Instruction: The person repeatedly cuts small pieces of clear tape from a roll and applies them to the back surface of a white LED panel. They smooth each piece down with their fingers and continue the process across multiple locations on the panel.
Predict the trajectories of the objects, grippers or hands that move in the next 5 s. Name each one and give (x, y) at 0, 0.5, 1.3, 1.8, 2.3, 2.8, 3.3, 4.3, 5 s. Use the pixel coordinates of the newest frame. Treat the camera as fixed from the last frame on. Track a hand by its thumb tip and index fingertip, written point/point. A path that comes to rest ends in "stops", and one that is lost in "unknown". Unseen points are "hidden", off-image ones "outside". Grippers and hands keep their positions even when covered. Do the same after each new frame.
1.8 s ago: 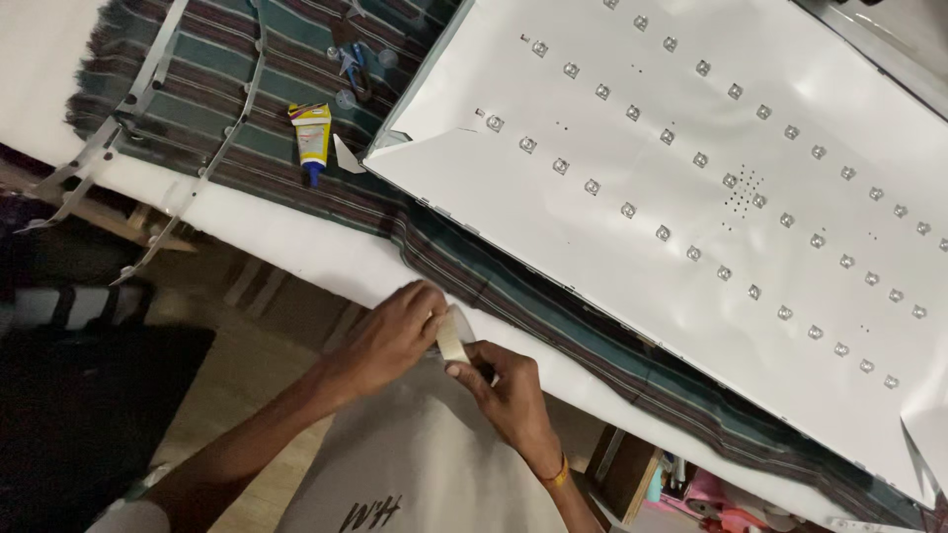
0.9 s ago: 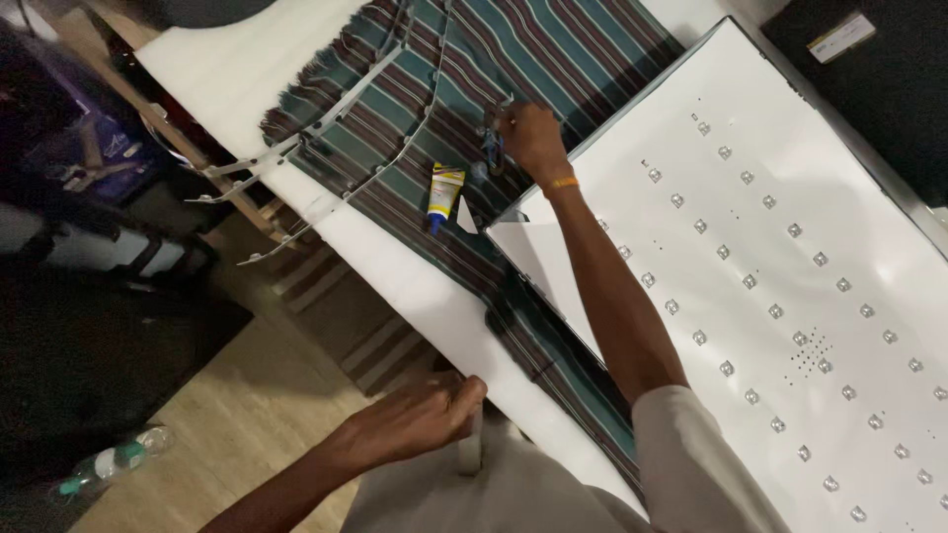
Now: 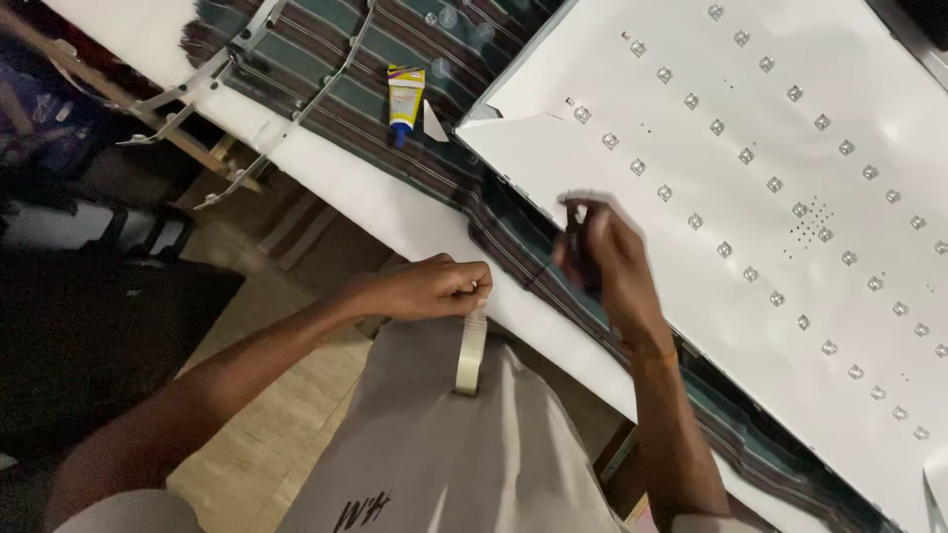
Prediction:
roll of clear tape: (468, 367) (513, 416) (545, 302) (539, 262) stops
blue-handled thread snips: (576, 241) (555, 397) (536, 333) (529, 267) stops
small piece of clear tape: hidden hidden (468, 245) (557, 202) (570, 119) (569, 82) (569, 84) (574, 96) (570, 94)
left hand: (482, 303)/(466, 298) (550, 366)/(540, 356) (463, 228)/(463, 232) (546, 191)/(543, 190) (567, 95)/(560, 110) (572, 55)/(561, 61) (532, 79)/(550, 54) (528, 91)/(561, 74) (533, 90)/(563, 72)
right hand: (599, 210)/(561, 206) (560, 422)/(552, 395) (541, 342)/(549, 316) (580, 212)/(581, 200) (595, 114)/(594, 122) (588, 82)/(623, 72) (592, 80)/(622, 74) (604, 85)/(612, 75) (577, 112)/(583, 70)

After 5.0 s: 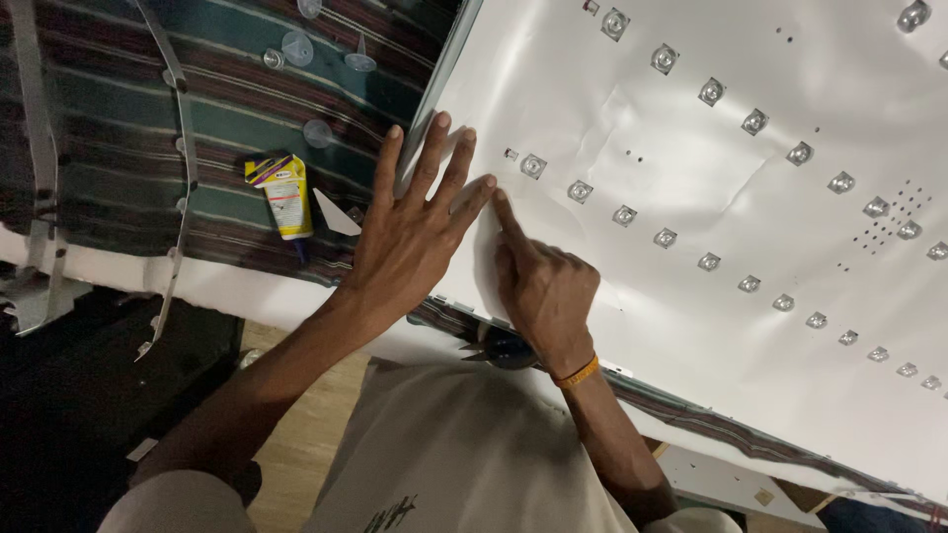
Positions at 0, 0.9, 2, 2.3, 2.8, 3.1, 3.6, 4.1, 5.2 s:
roll of clear tape: (510, 346) (505, 342) (495, 387) (494, 399) (513, 426) (503, 452) (503, 471) (501, 472) hidden
blue-handled thread snips: (499, 351) (494, 363) (525, 421) (521, 409) (537, 435) (542, 450) (537, 446) (536, 447) (505, 392)
left hand: (451, 217)/(488, 178) (441, 381)/(452, 360) (465, 418)/(461, 411) (477, 426)/(471, 418) (507, 427)/(506, 414) (514, 449)/(511, 442) (525, 464)/(508, 449) (514, 463)/(499, 446) (545, 414)/(533, 395)
right hand: (515, 237)/(513, 184) (519, 400)/(506, 371) (502, 457)/(507, 436) (490, 439)/(504, 429) (519, 483)/(517, 443) (531, 498)/(542, 443) (530, 496)/(526, 452) (528, 492)/(523, 453) (544, 421)/(555, 397)

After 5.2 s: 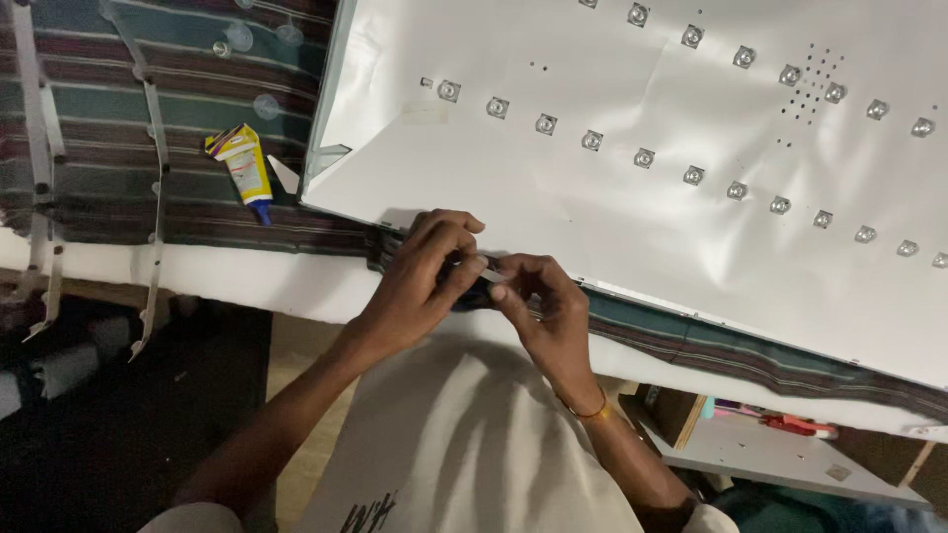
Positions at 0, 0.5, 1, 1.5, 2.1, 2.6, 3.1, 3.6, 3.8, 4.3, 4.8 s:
small piece of clear tape: (490, 271) (516, 256) (544, 268) (576, 187) (568, 193) (643, 210) (627, 223) (602, 203) (558, 178) (537, 166) (531, 163)
left hand: (481, 260)/(470, 252) (514, 209)/(506, 189) (482, 190)/(521, 161) (472, 169)/(513, 134) (514, 177)/(522, 150) (517, 227)/(522, 178) (502, 258)/(498, 221) (502, 203)/(513, 168) (498, 154)/(502, 133) (491, 151)/(496, 135) (484, 152)/(522, 134)
right hand: (494, 288)/(504, 268) (527, 259)/(539, 260) (558, 248)/(572, 252) (593, 182)/(600, 191) (571, 185)/(577, 189) (662, 204)/(663, 218) (651, 219)/(649, 230) (619, 204)/(617, 215) (573, 183)/(576, 190) (547, 168)/(598, 106) (543, 159)/(593, 136)

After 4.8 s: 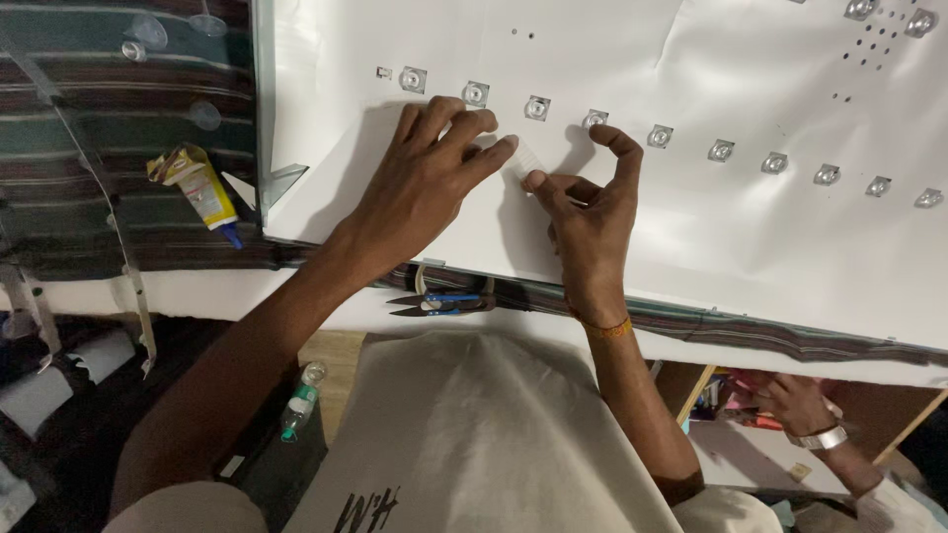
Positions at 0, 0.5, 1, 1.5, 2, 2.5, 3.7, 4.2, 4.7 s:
roll of clear tape: (455, 284) (455, 284) (455, 284) (455, 284) (455, 284) (455, 284) (452, 302) (460, 327) (462, 329)
blue-handled thread snips: (443, 305) (443, 305) (443, 305) (443, 305) (443, 305) (443, 305) (487, 336) (504, 349) (499, 351)
left hand: (464, 163)/(506, 141) (466, 166)/(508, 138) (457, 164)/(509, 142) (411, 138)/(455, 108) (398, 164)/(433, 132) (356, 248)/(387, 219) (438, 345)/(399, 291) (426, 349)/(417, 329) (433, 352)/(427, 330)
right hand: (532, 174)/(592, 136) (545, 161)/(579, 138) (617, 202)/(607, 178) (510, 247)/(528, 191) (511, 230)/(524, 198) (506, 312)/(520, 307) (478, 349)/(470, 329) (478, 379)/(478, 350) (475, 379)/(480, 350)

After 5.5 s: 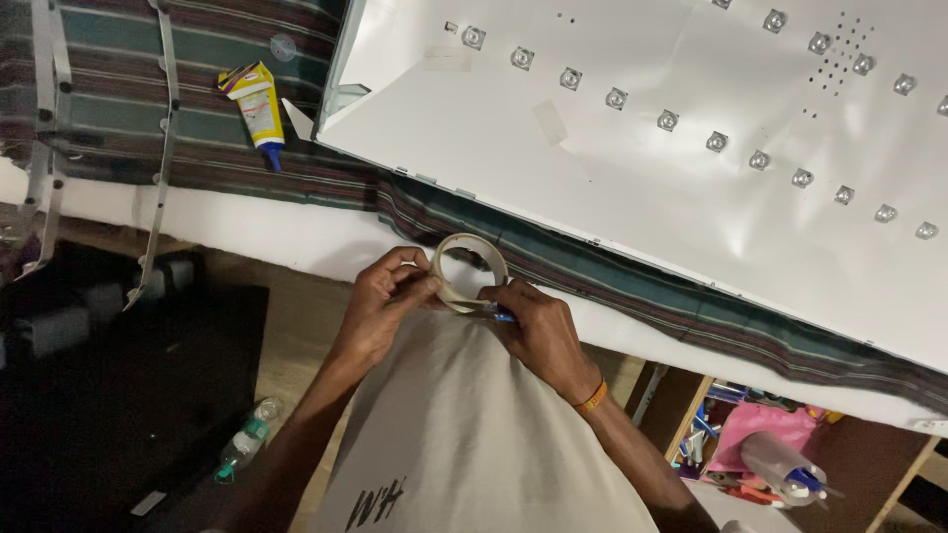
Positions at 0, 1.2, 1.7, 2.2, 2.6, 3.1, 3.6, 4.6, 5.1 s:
roll of clear tape: (470, 274) (478, 274) (472, 286) (475, 290) (474, 304) (479, 305) (445, 244) stops
blue-handled thread snips: (495, 311) (516, 300) (503, 294) (532, 298) (529, 278) (517, 284) (521, 281) (485, 231) (536, 219)
small piece of clear tape: hidden hidden hidden hidden hidden hidden (481, 252) (439, 196) (553, 293)
left hand: (432, 281)/(434, 272) (449, 288)/(435, 272) (432, 256)/(424, 254) (458, 264)/(447, 258) (476, 252)/(458, 245) (480, 252)/(460, 246) (480, 233)/(461, 233) (412, 191)/(415, 197) (539, 263)/(529, 279)
right hand: (490, 322)/(484, 294) (490, 315)/(496, 288) (478, 307)/(485, 302) (525, 312)/(524, 280) (520, 293)/(525, 268) (506, 295)/(515, 268) (508, 295)/(513, 275) (490, 248)/(501, 231) (560, 320)/(577, 312)

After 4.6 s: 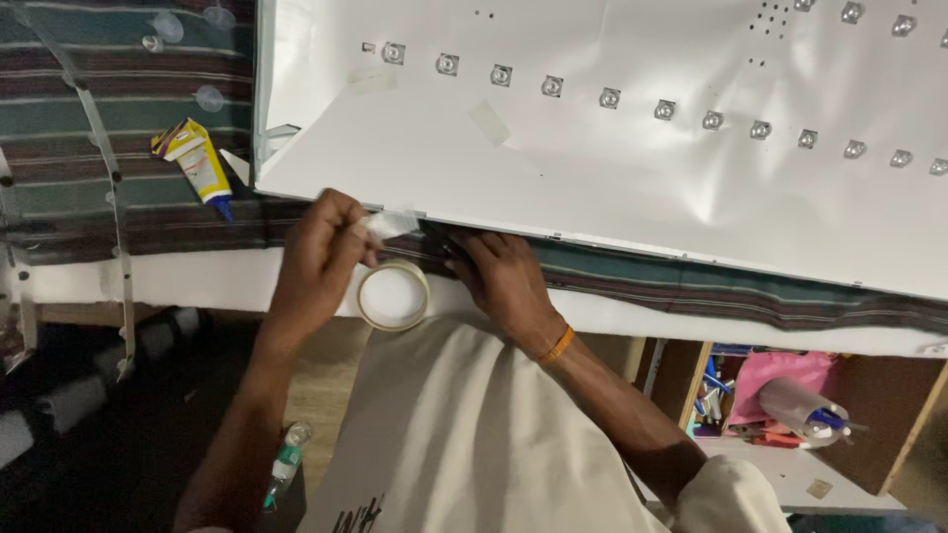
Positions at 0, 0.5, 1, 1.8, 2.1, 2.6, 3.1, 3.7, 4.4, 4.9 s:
blue-handled thread snips: (449, 244) (491, 228) stops
small piece of clear tape: (390, 224) (520, 299) (548, 296) (635, 235) (605, 200) (581, 127) (555, 128) (550, 138) (555, 167) (554, 170)
left hand: (361, 225)/(365, 229) (502, 271)/(495, 288) (541, 259)/(531, 283) (524, 245)/(557, 218) (528, 247)/(558, 214) (559, 256)/(541, 179) (524, 211)/(518, 174) (509, 174)/(507, 135) (490, 178)/(538, 153) (488, 181)/(542, 159)
right hand: (457, 260)/(464, 241) (532, 324)/(544, 316) (557, 315)/(572, 309) (654, 247)/(669, 248) (629, 212)/(638, 206) (602, 131)/(610, 127) (577, 141)/(582, 131) (566, 149)/(573, 140) (566, 186)/(561, 172) (575, 206)/(559, 179)

